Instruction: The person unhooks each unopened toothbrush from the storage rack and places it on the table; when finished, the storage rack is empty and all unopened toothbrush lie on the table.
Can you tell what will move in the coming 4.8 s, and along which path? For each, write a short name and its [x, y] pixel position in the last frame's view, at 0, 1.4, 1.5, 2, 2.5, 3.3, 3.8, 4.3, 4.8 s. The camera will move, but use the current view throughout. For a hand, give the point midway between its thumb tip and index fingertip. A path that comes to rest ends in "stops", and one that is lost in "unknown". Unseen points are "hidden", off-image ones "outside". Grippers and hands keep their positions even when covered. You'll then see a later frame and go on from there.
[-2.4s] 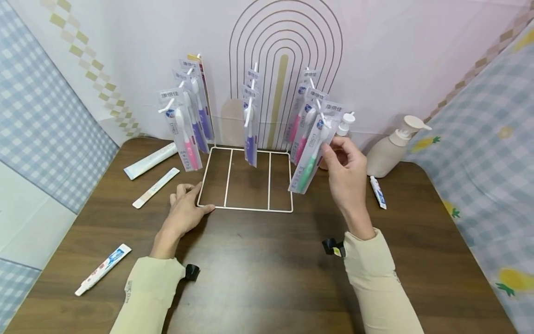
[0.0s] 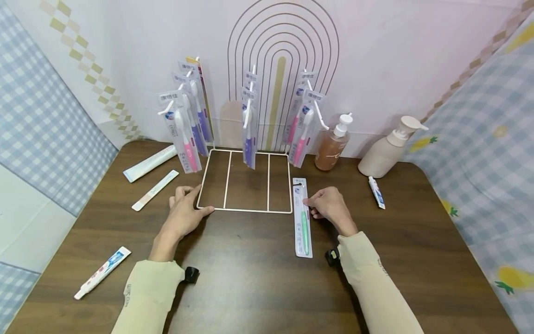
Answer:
pink toothbrush in package: [305, 131] [308, 130] [312, 130] [322, 173] [319, 205] [315, 215] stops
right hand: [307, 204] [313, 131] [319, 131] [328, 162] [322, 190] [319, 201] stops

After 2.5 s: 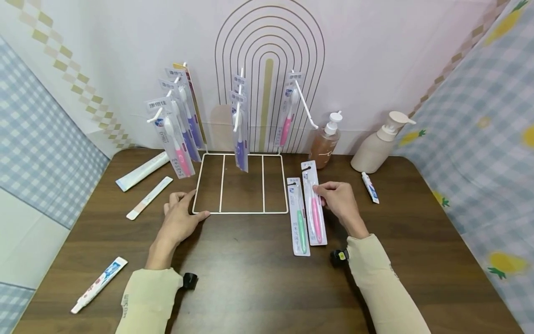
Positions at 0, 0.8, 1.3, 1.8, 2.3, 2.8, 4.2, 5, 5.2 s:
pink toothbrush in package: [314, 203] [310, 213] stops
pink toothbrush in package: [290, 111] [290, 111] [290, 111] [290, 111] [290, 111] [290, 111] [300, 117] [325, 200] [327, 208]
right hand: [316, 188] [313, 199] [314, 201] [315, 203] [316, 201] [306, 149] [309, 113] [327, 177] [328, 186]

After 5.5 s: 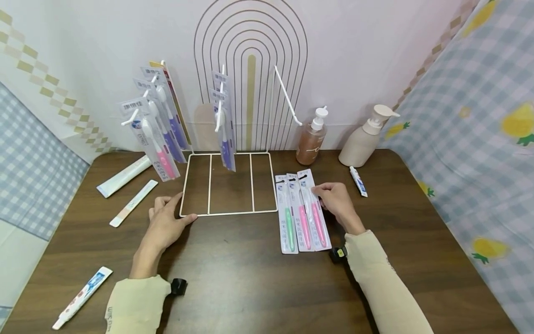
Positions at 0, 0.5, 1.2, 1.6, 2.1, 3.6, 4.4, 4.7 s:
purple toothbrush in package: [225, 133] [225, 133] [225, 133] [225, 133] [225, 133] [228, 135] [281, 173] [303, 181]
right hand: [315, 189] [315, 192] [314, 194] [315, 194] [314, 195] [233, 139] [286, 168] [307, 171]

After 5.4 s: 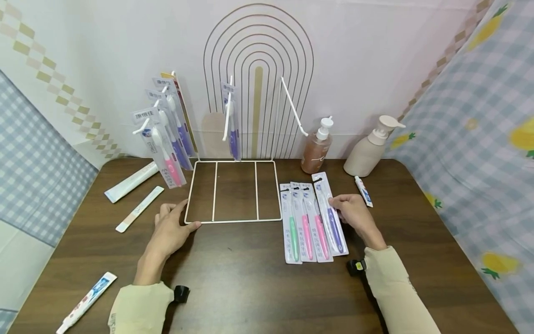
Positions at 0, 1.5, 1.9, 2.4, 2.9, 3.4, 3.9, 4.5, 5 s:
purple toothbrush in package: [330, 214] [331, 221] [332, 222] stops
purple toothbrush in package: [232, 123] [232, 123] [232, 123] [232, 123] [232, 123] [232, 123] [229, 123] [239, 133] [272, 177]
right hand: [331, 202] [331, 211] [331, 212] [332, 212] [323, 192] [267, 155] [235, 126] [246, 137] [278, 167]

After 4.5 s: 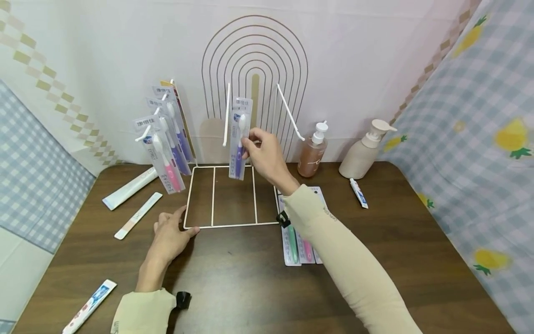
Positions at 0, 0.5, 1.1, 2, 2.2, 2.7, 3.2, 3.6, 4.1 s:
purple toothbrush in package: [240, 138] [270, 179] [338, 210] [338, 220] stops
left hand: [195, 216] [195, 216] [194, 215] [194, 216] [194, 215] [194, 215] [194, 215] [192, 214] [175, 202]
right hand: [244, 142] [276, 170] [337, 193] [338, 206] [338, 207] [316, 198] [279, 213] stops

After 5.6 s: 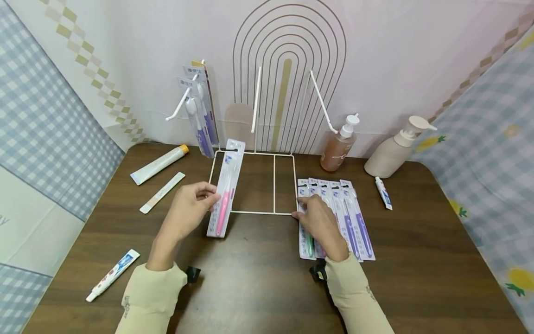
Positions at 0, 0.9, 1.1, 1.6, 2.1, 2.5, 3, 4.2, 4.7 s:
pink toothbrush in package: [226, 188] [203, 225] [202, 228] [201, 232] stops
left hand: [221, 194] [198, 227] [198, 230] [195, 235] [193, 238] [192, 237] [191, 150] [200, 127] [203, 129]

